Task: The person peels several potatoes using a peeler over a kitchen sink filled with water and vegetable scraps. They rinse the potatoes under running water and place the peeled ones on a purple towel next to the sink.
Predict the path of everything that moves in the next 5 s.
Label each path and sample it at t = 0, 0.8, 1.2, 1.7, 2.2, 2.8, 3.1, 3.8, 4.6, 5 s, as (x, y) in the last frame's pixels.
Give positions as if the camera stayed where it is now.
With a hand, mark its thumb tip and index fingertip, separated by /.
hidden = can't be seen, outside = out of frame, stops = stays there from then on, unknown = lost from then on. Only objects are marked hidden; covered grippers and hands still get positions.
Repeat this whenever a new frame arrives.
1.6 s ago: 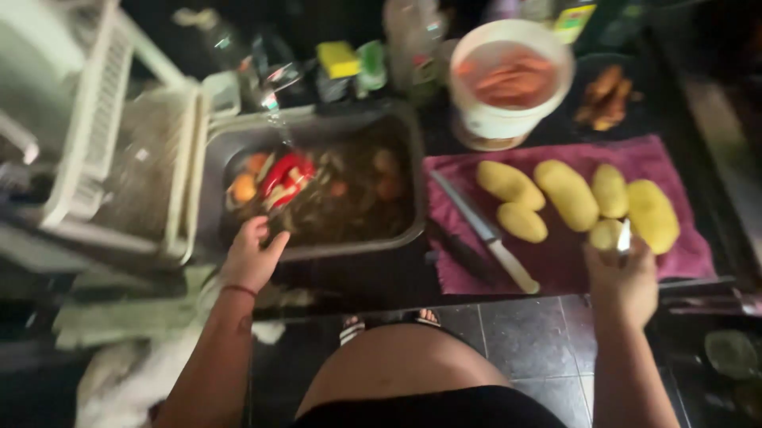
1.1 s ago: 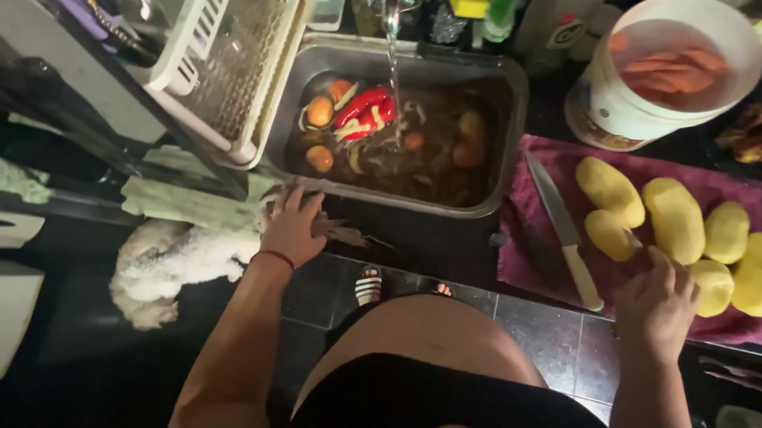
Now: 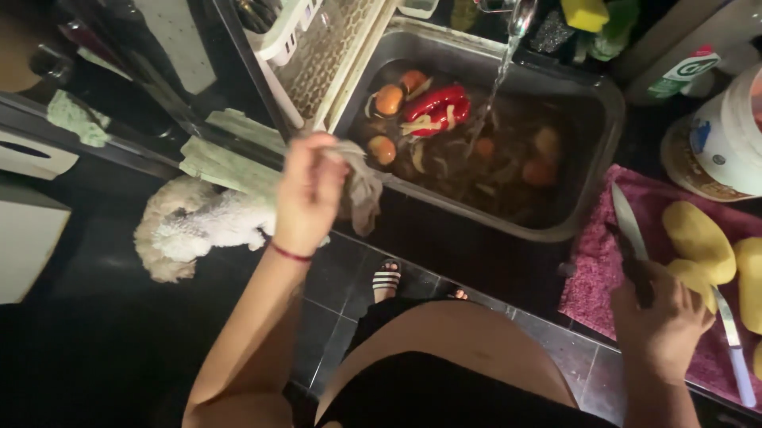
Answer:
grey cleaning rag: (357, 181) (583, 242) (489, 213) (441, 196) (371, 164) stops
black vegetable peeler: (632, 264) (694, 356) (674, 332) (630, 303) (624, 266) (625, 280) (625, 258) (553, 148) (572, 117) (520, 147)
small oval potato: hidden hidden hidden hidden hidden hidden (453, 117) (513, 134) (524, 125) (525, 119)
left hand: (336, 161)/(339, 144) (569, 294)/(602, 277) (487, 228)/(497, 205) (424, 220)/(441, 204) (396, 146)/(395, 142) (413, 148)/(410, 141) (461, 130)/(455, 121) (535, 95)/(517, 114) (541, 86)/(544, 106) (530, 91)/(546, 104)
right hand: (631, 288)/(640, 267) (689, 374)/(705, 355) (666, 352)/(679, 326) (622, 326)/(636, 304) (629, 290)/(634, 278) (636, 301)/(637, 292) (616, 279)/(624, 268) (509, 171)/(559, 150) (511, 146)/(564, 126) (507, 149)/(535, 153)

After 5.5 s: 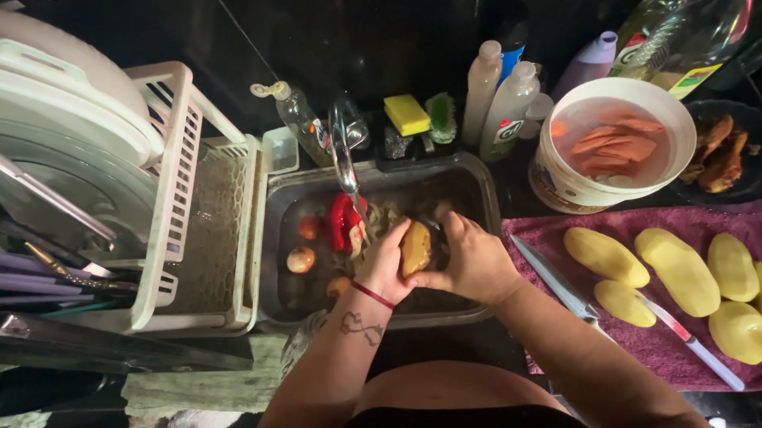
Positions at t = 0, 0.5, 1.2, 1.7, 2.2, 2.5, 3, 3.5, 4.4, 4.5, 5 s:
black vegetable peeler: (433, 228) (434, 225) (426, 222) (424, 240) (407, 215) (405, 249) (415, 213) (400, 223) (405, 255) (413, 241) (403, 213)
small oval potato: (414, 247) (407, 239) (410, 239) (376, 216) (395, 235) (393, 224) (392, 231) (390, 240) (388, 225) (382, 221) (394, 237)
left hand: (408, 215)/(416, 226) (392, 208)/(408, 216) (399, 203)/(407, 215) (365, 196)/(388, 192) (395, 197)/(404, 206) (378, 194)/(391, 204) (376, 196)/(392, 206) (368, 201)/(391, 209) (366, 194)/(377, 206) (365, 193)/(369, 202) (381, 204)/(394, 217)
right hand: (410, 285)/(447, 231) (406, 276)/(436, 229) (402, 270)/(434, 218) (407, 258)/(428, 244) (393, 269)/(423, 218) (399, 259)/(414, 238) (389, 249)/(416, 217) (390, 266)/(418, 222) (407, 256)/(419, 239) (404, 256)/(424, 238) (389, 271)/(422, 219)

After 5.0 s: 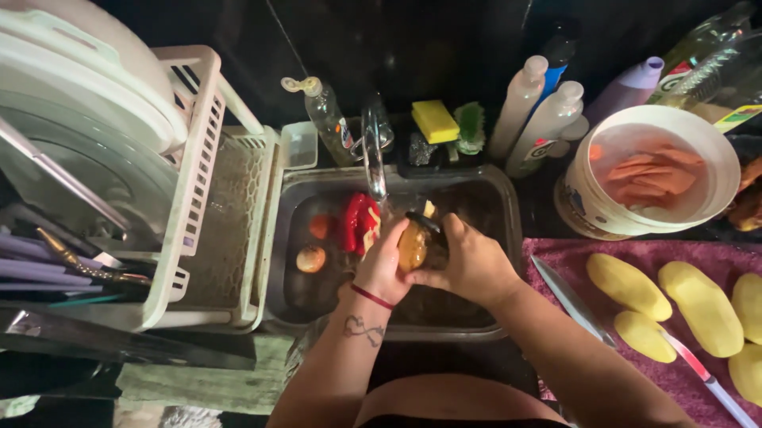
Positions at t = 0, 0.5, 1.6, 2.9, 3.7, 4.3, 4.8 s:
black vegetable peeler: (425, 224) (416, 273) hidden hidden hidden hidden hidden
small paring knife with lilac handle: (707, 378) (707, 378) (707, 378) (462, 257) (449, 257) (437, 264) (440, 250)
small oval potato: (412, 247) (413, 240) (397, 248) (439, 278) (435, 273) (417, 245) (414, 252)
left hand: (402, 212)/(412, 226) (402, 205)/(423, 208) (406, 233)/(408, 225) (437, 244)/(442, 257) (435, 239)/(441, 249) (409, 217)/(428, 216) (405, 219)/(417, 221)
right hand: (407, 283)/(443, 232) (411, 280)/(427, 259) (449, 305)/(457, 289) (422, 324)/(471, 278) (422, 306)/(453, 294) (424, 275)/(429, 293) (413, 292)/(452, 275)

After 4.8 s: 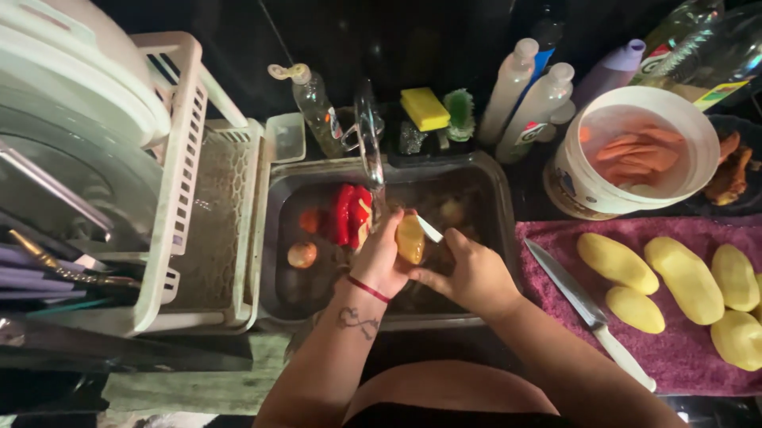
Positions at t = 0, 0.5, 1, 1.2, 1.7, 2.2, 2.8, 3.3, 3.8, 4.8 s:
small paring knife with lilac handle: (437, 235) (449, 231) (435, 246) (433, 255) (430, 262) (451, 263) (439, 235) (431, 264) (445, 242) (427, 259)
small oval potato: (410, 239) (425, 236) (423, 259) (425, 257) (417, 250) (395, 226) (421, 258) (421, 250) (413, 253) (396, 231)
left hand: (399, 207)/(412, 208) (417, 210)/(423, 221) (421, 215)/(441, 235) (424, 215)/(441, 237) (405, 211)/(425, 231) (380, 197)/(399, 197) (416, 221)/(424, 224) (412, 220)/(430, 224) (407, 220)/(425, 216) (393, 201)/(398, 205)
right hand: (412, 278)/(450, 260) (440, 248)/(446, 255) (416, 298)/(456, 264) (417, 294)/(454, 271) (420, 272)/(433, 292) (456, 265)/(457, 292) (416, 298)/(454, 259) (419, 290)/(445, 274) (453, 251)/(450, 288) (436, 264)/(441, 279)

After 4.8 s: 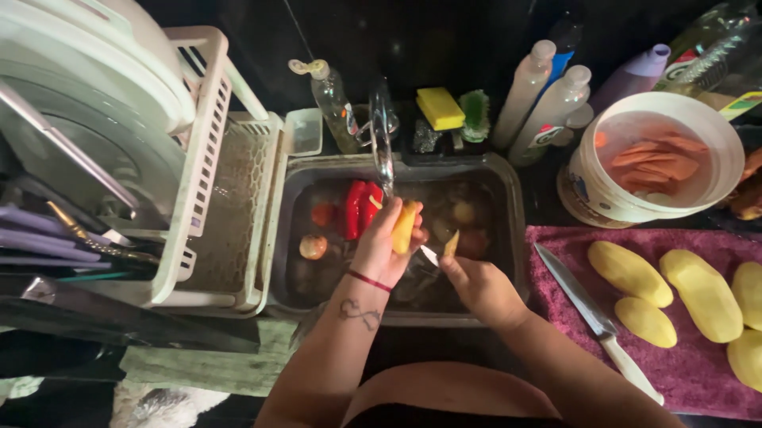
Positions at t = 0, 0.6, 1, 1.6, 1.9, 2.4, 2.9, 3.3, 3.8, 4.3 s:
small paring knife with lilac handle: (433, 258) (442, 248) (444, 260) (448, 261) (456, 250) (443, 261) (445, 243) (431, 247) (467, 265) (452, 227)
small oval potato: (404, 228) (426, 262) (428, 265) (428, 254) (424, 254) (428, 267) (428, 254) (423, 243) (397, 216) (432, 242)
left hand: (402, 198)/(407, 203) (433, 239)/(436, 240) (440, 235)/(433, 242) (435, 223)/(431, 232) (427, 219)/(421, 229) (439, 234)/(430, 246) (427, 223)/(430, 233) (417, 212)/(432, 218) (390, 190)/(409, 195) (435, 237)/(434, 218)
right hand: (441, 263)/(447, 279) (422, 288)/(457, 264) (435, 284)/(455, 259) (440, 270)/(467, 269) (451, 262)/(460, 281) (426, 290)/(458, 282) (437, 263)/(459, 260) (432, 259)/(439, 266) (473, 272)/(469, 296) (428, 246)/(458, 259)

